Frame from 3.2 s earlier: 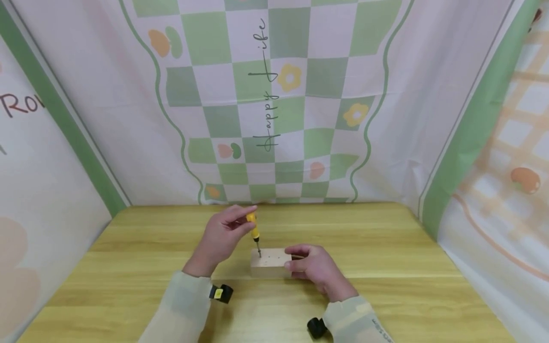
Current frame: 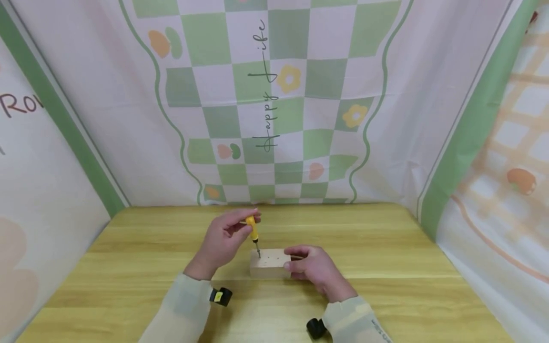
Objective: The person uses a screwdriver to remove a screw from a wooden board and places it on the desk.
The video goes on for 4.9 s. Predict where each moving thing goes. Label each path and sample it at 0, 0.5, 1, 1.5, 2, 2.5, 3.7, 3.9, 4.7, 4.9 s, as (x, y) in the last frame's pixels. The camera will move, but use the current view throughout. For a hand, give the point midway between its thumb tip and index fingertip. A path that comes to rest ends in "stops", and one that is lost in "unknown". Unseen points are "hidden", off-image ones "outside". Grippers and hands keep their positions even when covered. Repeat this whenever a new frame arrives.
yellow-handled screwdriver: (254, 232) (254, 232) (253, 231) (254, 229) (254, 229) (255, 228) (254, 229) (253, 228) (215, 247) (206, 268)
left hand: (269, 219) (269, 217) (269, 217) (267, 216) (266, 216) (264, 216) (265, 217) (263, 214) (223, 222) (219, 242)

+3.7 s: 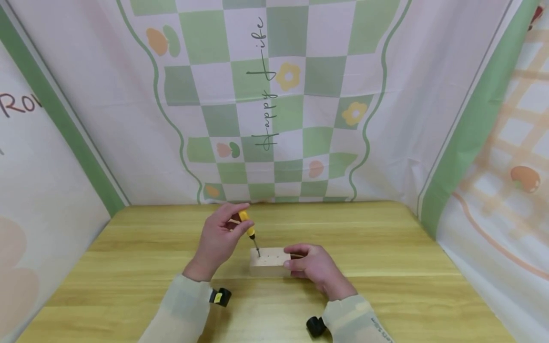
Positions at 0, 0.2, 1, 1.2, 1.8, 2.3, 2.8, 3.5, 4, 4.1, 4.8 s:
yellow-handled screwdriver: (249, 228) (247, 226) (210, 246) (202, 266) (201, 296) (199, 291) (202, 274) stops
left hand: (264, 215) (262, 213) (222, 220) (219, 241) (221, 269) (216, 265) (221, 245) (265, 252) stops

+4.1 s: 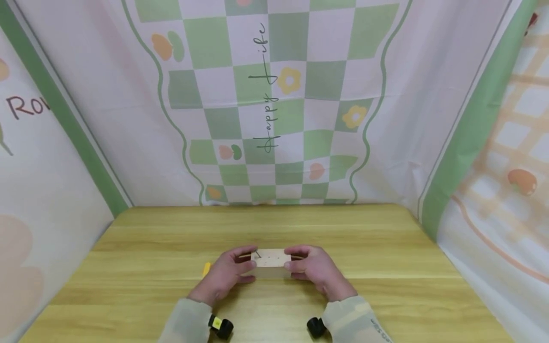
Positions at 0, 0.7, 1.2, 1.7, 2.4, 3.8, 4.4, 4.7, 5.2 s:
small dark screw: (258, 253) (258, 253) (258, 253) (257, 253) hidden (328, 258) (316, 288) (312, 291) (311, 292)
right hand: (295, 258) (288, 239) (269, 246) (265, 251) (266, 248) (338, 248) (325, 280) (322, 283) (320, 286)

